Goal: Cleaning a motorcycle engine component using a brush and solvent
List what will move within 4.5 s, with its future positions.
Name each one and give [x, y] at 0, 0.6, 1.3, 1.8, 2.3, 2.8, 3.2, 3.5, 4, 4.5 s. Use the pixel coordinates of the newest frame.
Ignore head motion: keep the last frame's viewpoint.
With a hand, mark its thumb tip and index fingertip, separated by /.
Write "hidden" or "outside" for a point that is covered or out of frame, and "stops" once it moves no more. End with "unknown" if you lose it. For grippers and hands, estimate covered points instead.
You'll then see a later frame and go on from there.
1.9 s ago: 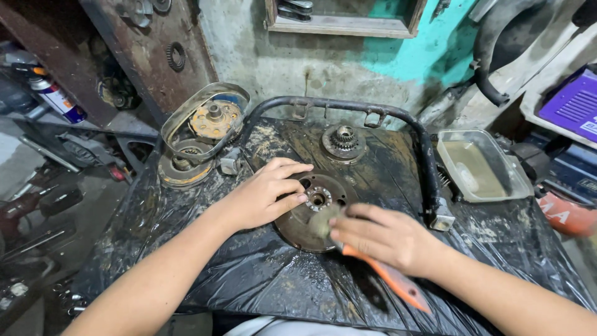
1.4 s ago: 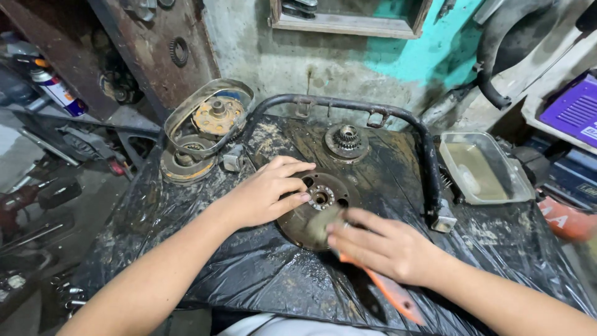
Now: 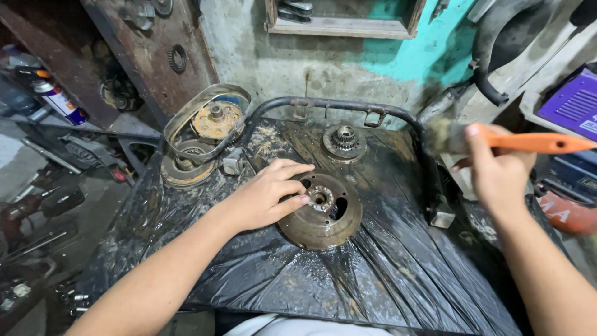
orange-handled paintbrush: [499, 140] [515, 133] [490, 143] [509, 139] [497, 138] [496, 137] [513, 131] [483, 138] [373, 152] [360, 160]
right hand: [472, 127]/[468, 135] [497, 129]/[497, 129] [469, 147]/[471, 148] [484, 133]/[487, 139] [472, 136]/[479, 144] [472, 136]/[480, 142] [498, 121]/[499, 125] [464, 129]/[463, 131] [347, 166]/[352, 142] [338, 173]/[340, 152]

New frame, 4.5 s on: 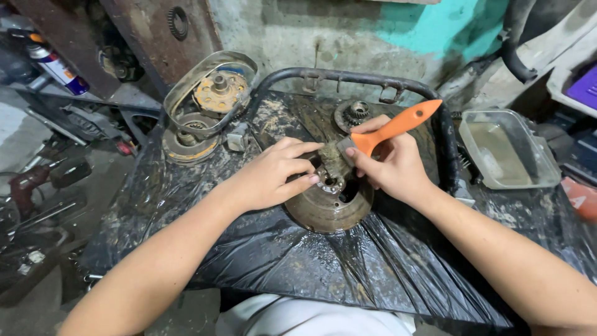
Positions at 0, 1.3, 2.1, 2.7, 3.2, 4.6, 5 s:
orange-handled paintbrush: [375, 138] [390, 138] [383, 146] [387, 145] [388, 147] [374, 151] [378, 148]
left hand: [318, 180]/[309, 178] [317, 220]/[313, 174] [314, 228]/[312, 174] stops
right hand: [350, 152]/[353, 130] [370, 147]/[364, 136] [364, 162]/[361, 147] [364, 160]/[363, 145] [361, 155]/[363, 141] [350, 168]/[349, 153] [358, 163]/[356, 148]

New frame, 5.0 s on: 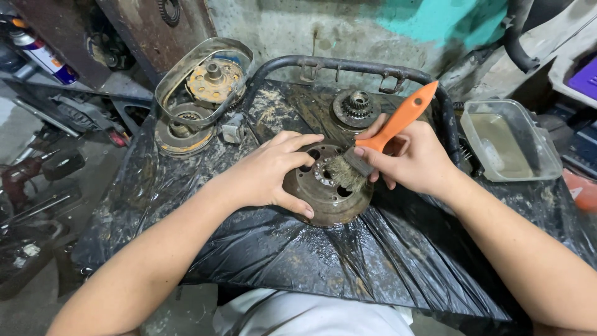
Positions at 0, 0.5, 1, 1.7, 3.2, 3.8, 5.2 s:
orange-handled paintbrush: [379, 140] [382, 137] [398, 129] [373, 172] [373, 148] [381, 141] [377, 160]
right hand: [358, 155]/[356, 139] [360, 150]/[361, 135] [371, 135]/[372, 119] [350, 188]/[351, 187] [352, 163]/[348, 152] [361, 155]/[355, 144] [349, 178]/[344, 170]

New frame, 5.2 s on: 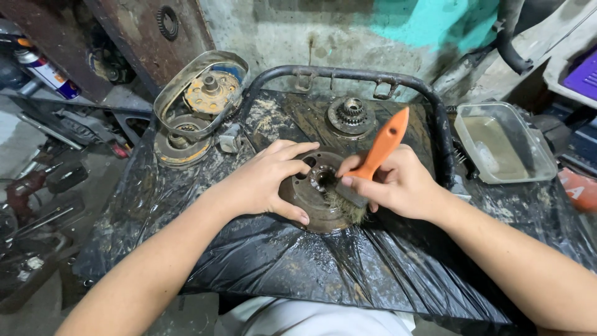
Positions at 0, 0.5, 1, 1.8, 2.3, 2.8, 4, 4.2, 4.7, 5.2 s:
orange-handled paintbrush: [370, 165] [377, 147] [381, 149] [367, 156] [391, 132] [350, 187] [401, 135] [372, 155] stops
right hand: [344, 183]/[339, 175] [357, 153]/[350, 152] [357, 158]/[351, 150] [346, 164]/[341, 162] [368, 129]/[364, 123] [328, 186]/[320, 178] [370, 136]/[361, 122] [350, 159]/[340, 147] [344, 161]/[339, 147] [347, 158]/[342, 143]

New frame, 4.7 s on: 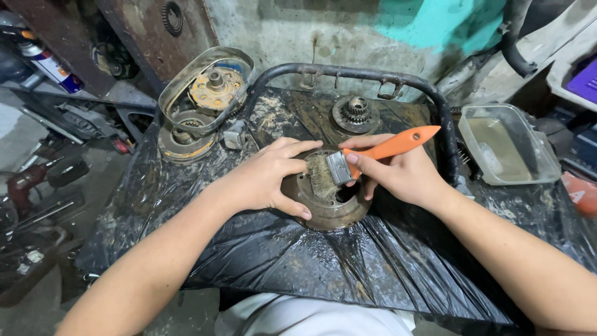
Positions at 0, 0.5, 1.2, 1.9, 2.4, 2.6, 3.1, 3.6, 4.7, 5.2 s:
orange-handled paintbrush: [371, 155] [373, 153] [365, 184] [387, 160] [383, 162] [370, 191] [367, 156] [380, 143] [386, 153] [370, 164]
left hand: [311, 222]/[305, 177] [310, 223]/[308, 176] [308, 223]/[307, 176] [309, 222]/[306, 177] [311, 222]/[308, 177] [310, 222]/[308, 177] [310, 224]/[307, 175] [310, 224]/[307, 176] [311, 222]/[322, 155] [310, 229]/[318, 139]
right hand: [349, 160]/[344, 145] [352, 156]/[347, 141] [344, 178]/[337, 167] [360, 152]/[353, 142] [361, 158]/[350, 156] [343, 186]/[331, 187] [349, 152]/[339, 154] [365, 136]/[355, 138] [372, 148]/[360, 150] [354, 157]/[343, 159]

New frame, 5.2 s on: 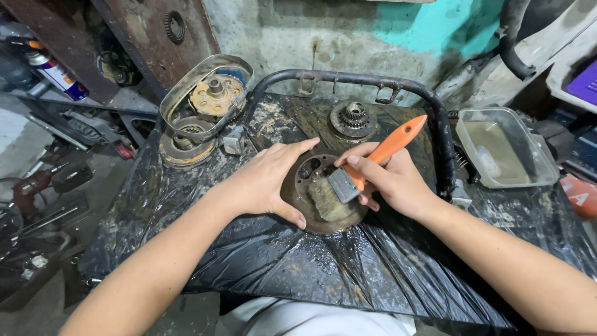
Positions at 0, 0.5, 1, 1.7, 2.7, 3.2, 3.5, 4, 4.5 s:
orange-handled paintbrush: [368, 167] [353, 162] [359, 156] [373, 160] [365, 191] [372, 158] [382, 155] [372, 162] [363, 166]
left hand: [309, 232]/[316, 142] [302, 233]/[305, 124] [301, 236]/[312, 133] [314, 219]/[320, 146] [322, 217]/[304, 176] [328, 213]/[310, 176] [331, 210]/[310, 178] [330, 204]/[308, 179] [327, 208]/[317, 174]
right hand: [351, 160]/[341, 162] [333, 162]/[329, 146] [343, 151]/[335, 138] [362, 147]/[348, 147] [349, 181]/[337, 186] [365, 146]/[352, 147] [374, 141]/[361, 143] [361, 153]/[349, 158] [356, 155]/[345, 164]

